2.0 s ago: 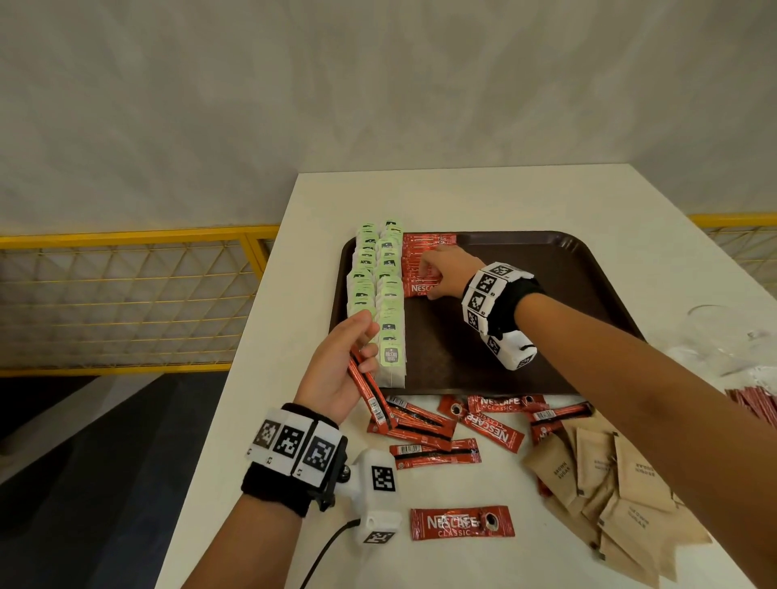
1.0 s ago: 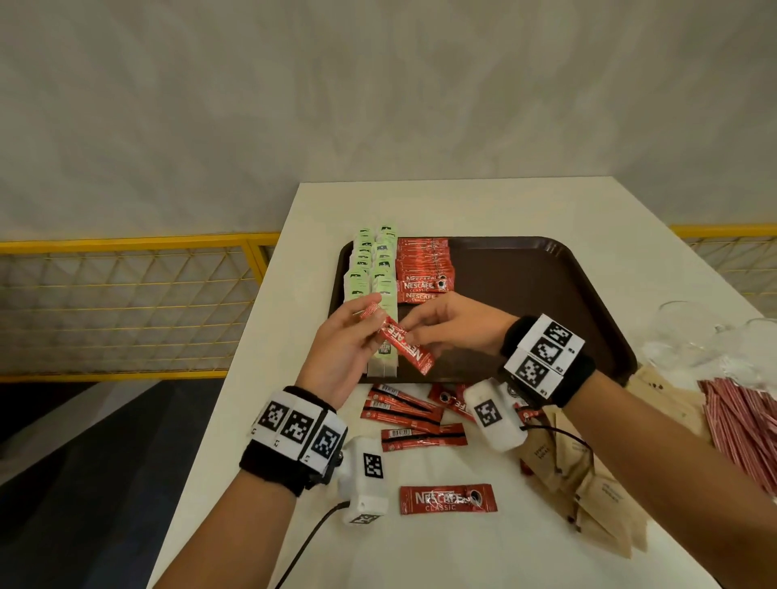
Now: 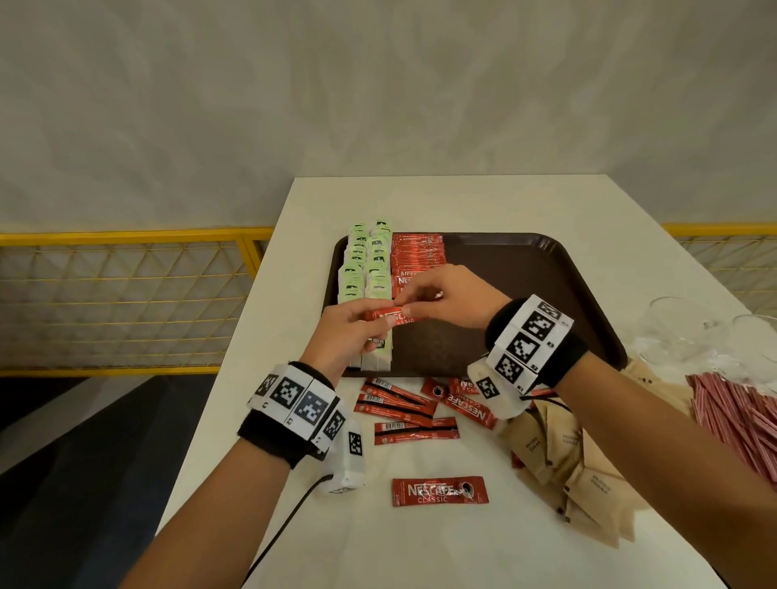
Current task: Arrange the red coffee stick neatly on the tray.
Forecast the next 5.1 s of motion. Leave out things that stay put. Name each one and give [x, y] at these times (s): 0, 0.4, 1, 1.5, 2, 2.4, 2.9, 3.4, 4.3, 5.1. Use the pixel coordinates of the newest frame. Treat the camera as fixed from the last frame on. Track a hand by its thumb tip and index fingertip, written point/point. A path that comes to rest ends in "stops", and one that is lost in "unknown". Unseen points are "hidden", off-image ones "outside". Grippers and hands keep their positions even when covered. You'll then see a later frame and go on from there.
red Nescafe coffee stick: [391, 316] [431, 292] [413, 286] [412, 285] [422, 296] stops
bunch of red coffee sticks: [399, 406] [399, 406] [399, 406] [399, 406] [399, 406] [399, 406] [399, 406] [420, 409] [444, 435] [451, 381]
red Nescafe coffee stick: [439, 491] [439, 491] [439, 491] [439, 491] [439, 491] [439, 491] [439, 491] [439, 491] [436, 465] hidden
left hand: [392, 318]/[397, 302] [345, 289]/[335, 276] [328, 331]/[316, 315] [326, 337]/[322, 322] [326, 341]/[323, 324] [326, 341]/[323, 325] [328, 315]/[313, 297] [425, 472]/[427, 380] [415, 462]/[413, 410] [395, 393]/[393, 400]
right hand: [402, 305]/[395, 302] [433, 291]/[434, 285] [423, 285]/[423, 282] [417, 281]/[417, 273] [432, 266]/[433, 259] [456, 280]/[454, 279] [463, 271]/[457, 257] [455, 435]/[453, 387] [481, 411]/[467, 400] [464, 403]/[462, 404]

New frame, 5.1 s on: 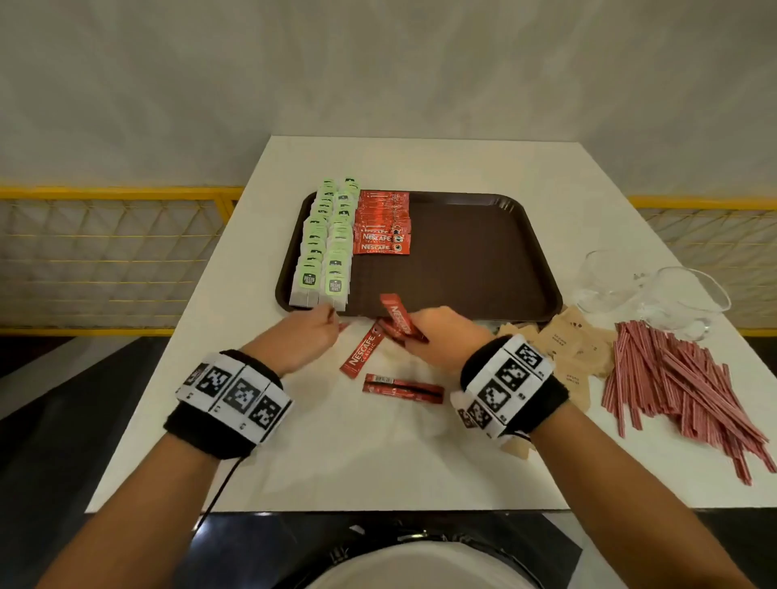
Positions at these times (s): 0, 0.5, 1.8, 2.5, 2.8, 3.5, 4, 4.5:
bunch of red coffee sticks: [398, 321] [362, 313] [379, 340] [315, 314] [309, 302] [308, 293] [300, 299] [284, 300]
red Nescafe coffee stick: hidden hidden hidden [385, 349] [372, 295] [338, 260] [371, 225] [381, 243]
red Nescafe coffee stick: hidden hidden hidden hidden hidden [334, 280] [331, 276] [310, 270]
left hand: [341, 324]/[339, 331] [352, 261]/[351, 287] [367, 359]/[352, 344] [337, 318]/[327, 288] [335, 267]/[340, 276] [311, 242]/[327, 242] [308, 257]/[313, 255] [288, 256]/[288, 252]
right hand: [404, 336]/[404, 339] [394, 292]/[383, 294] [395, 384]/[405, 338] [385, 348]/[391, 347] [358, 307]/[356, 309] [355, 258]/[338, 259] [397, 229]/[397, 227] [403, 248]/[403, 242]

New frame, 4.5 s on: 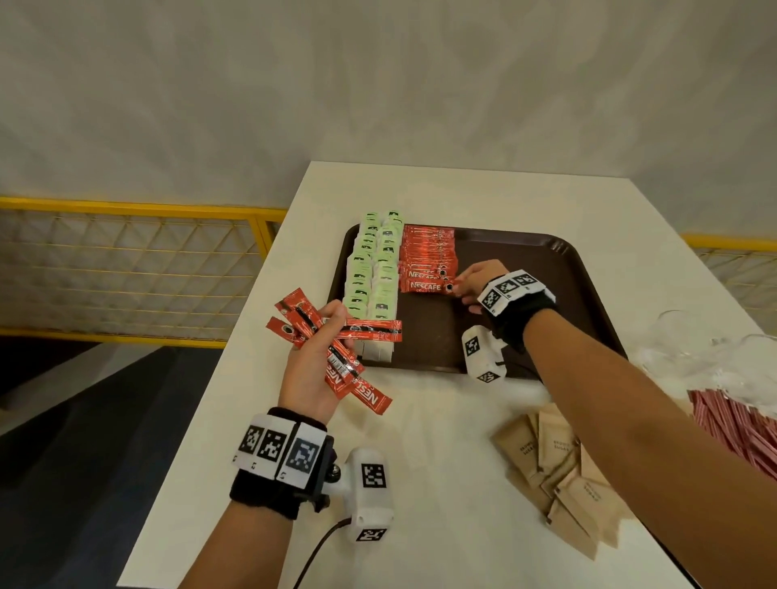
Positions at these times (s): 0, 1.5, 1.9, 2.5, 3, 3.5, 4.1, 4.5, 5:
bunch of red coffee sticks: [329, 346] [347, 332] [351, 336] [343, 337] [344, 337] [370, 332] [356, 345] [345, 350] [349, 348]
red Nescafe coffee stick: [369, 329] [390, 306] [403, 310] [434, 292] [425, 294] [431, 297] [431, 297] [431, 297] hidden
red Nescafe coffee stick: hidden hidden hidden hidden hidden [383, 313] [407, 311] [433, 306] [427, 301]
left hand: [342, 308]/[343, 305] [365, 295]/[373, 292] [373, 301]/[374, 298] [354, 299]/[361, 304] [352, 297]/[362, 304] [396, 303]/[404, 300] [384, 310]/[379, 303] [368, 311]/[367, 309] [363, 302]/[369, 304]
right hand: [452, 294]/[453, 287] [408, 310]/[412, 308] [429, 308]/[426, 298] [456, 292]/[461, 285] [443, 298]/[451, 292] [388, 270]/[391, 285] [437, 308]/[427, 302] [458, 307]/[457, 303] [447, 304]/[452, 295]

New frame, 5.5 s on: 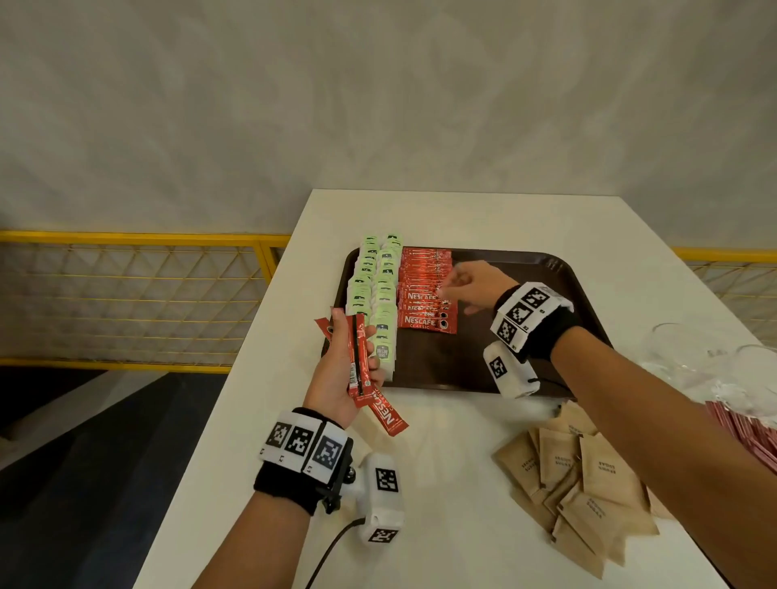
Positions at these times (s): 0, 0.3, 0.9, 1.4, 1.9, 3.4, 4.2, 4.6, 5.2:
bunch of red coffee sticks: [361, 362] [377, 364] [344, 369] [352, 368] [349, 368] [368, 382] [367, 369] [359, 374] [361, 374]
red Nescafe coffee stick: [359, 355] [381, 354] [402, 328] [409, 312] [432, 327] [430, 331] hidden hidden hidden
red Nescafe coffee stick: hidden hidden hidden hidden hidden [398, 334] [395, 339] [436, 334] [422, 332]
left hand: [340, 305]/[376, 328] [367, 303]/[397, 316] [360, 321]/[370, 316] [374, 324]/[373, 323] [365, 322]/[370, 325] [390, 335]/[392, 325] [376, 320]/[379, 314] [365, 324]/[370, 321] [360, 317]/[371, 320]
right hand: [435, 292]/[443, 291] [379, 336]/[379, 334] [422, 331]/[419, 328] [436, 319]/[433, 312] [451, 332]/[457, 329] [403, 297]/[396, 283] [400, 352]/[400, 343] [442, 335]/[443, 331] [430, 332]/[437, 324]

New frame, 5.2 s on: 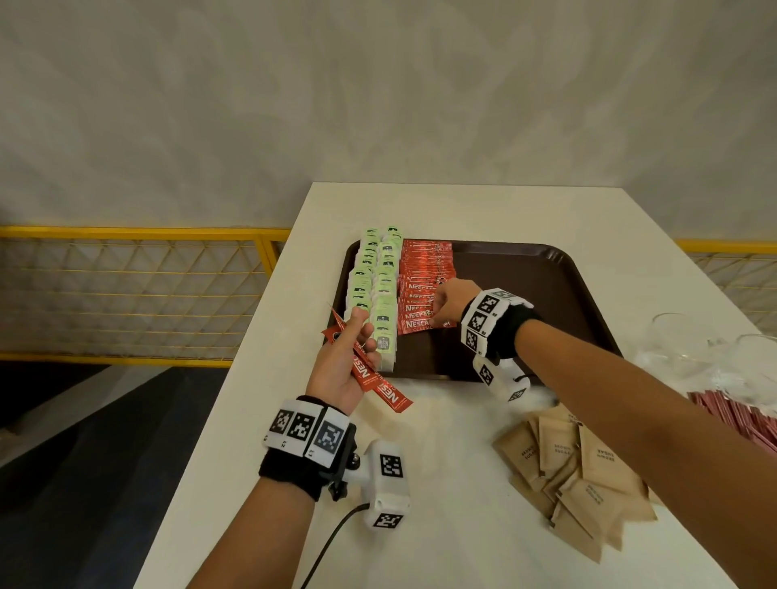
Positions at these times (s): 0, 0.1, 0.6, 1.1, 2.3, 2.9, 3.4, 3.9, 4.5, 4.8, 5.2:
bunch of red coffee sticks: [362, 364] [360, 363] [374, 353] [380, 374] [364, 375] [369, 365] [369, 353] hidden hidden hidden hidden
red Nescafe coffee stick: hidden hidden [367, 331] [397, 347] [427, 327] [431, 335] hidden hidden [433, 340] hidden hidden
red Nescafe coffee stick: hidden hidden hidden hidden [381, 399] [391, 385] [391, 374] [402, 350] [417, 319] [413, 319] [423, 342]
red Nescafe coffee stick: hidden hidden hidden hidden [353, 362] [356, 352] [358, 342] [330, 352] [372, 377] [377, 378] [372, 369]
left hand: [361, 308]/[371, 311] [359, 307]/[370, 311] [361, 302]/[382, 296] [406, 326]/[403, 318] [367, 313]/[375, 317] [355, 309]/[375, 309] [327, 298]/[364, 292] [303, 308]/[331, 303] [403, 336]/[399, 326] [408, 328]/[403, 326] [392, 322]/[392, 317]
right hand: [431, 324]/[437, 316] [429, 323]/[437, 315] [380, 335]/[392, 339] [391, 306]/[384, 301] [453, 330]/[460, 327] [456, 326]/[465, 324] [399, 370]/[395, 367] [408, 365]/[401, 356] [430, 309]/[429, 302] [408, 318]/[404, 316] [423, 341]/[420, 335]

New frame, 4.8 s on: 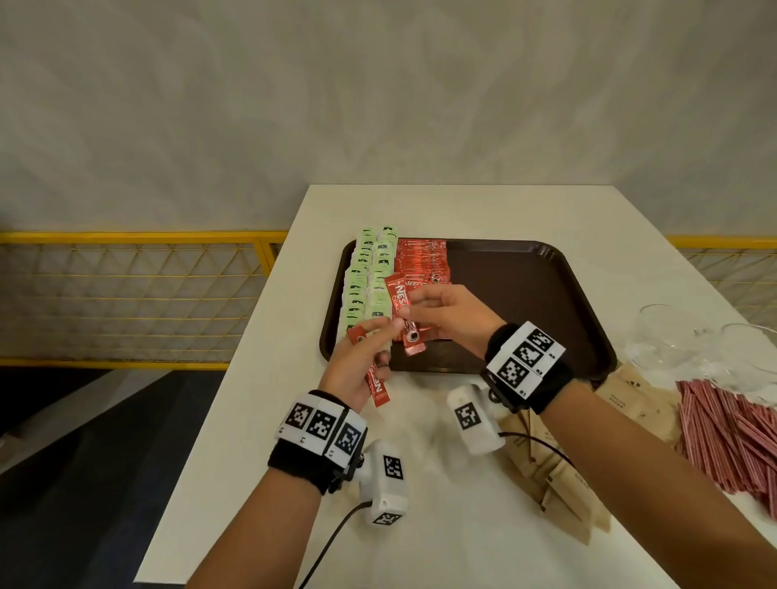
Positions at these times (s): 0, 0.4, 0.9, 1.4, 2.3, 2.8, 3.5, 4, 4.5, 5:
red Nescafe coffee stick: [406, 313] [416, 336] [428, 332] [422, 331] [426, 331] hidden hidden hidden hidden hidden
red Nescafe coffee stick: [371, 370] [367, 362] [365, 364] [374, 350] [416, 315] [419, 333] [423, 340] stops
left hand: [400, 321]/[396, 320] [385, 316]/[386, 312] [360, 332]/[368, 326] [384, 318]/[389, 317] [412, 327]/[390, 302] [471, 388]/[435, 332] [471, 384]/[427, 334] [475, 382]/[434, 330] [474, 380]/[435, 326] [461, 387]/[424, 349]
right hand: [400, 311]/[397, 309] [415, 334]/[413, 328] [430, 333]/[431, 325] [423, 330]/[428, 323] [436, 313]/[437, 308] [435, 333]/[444, 329] [452, 313]/[458, 305] [462, 315]/[458, 307] [450, 322]/[458, 317] [451, 351]/[455, 335]

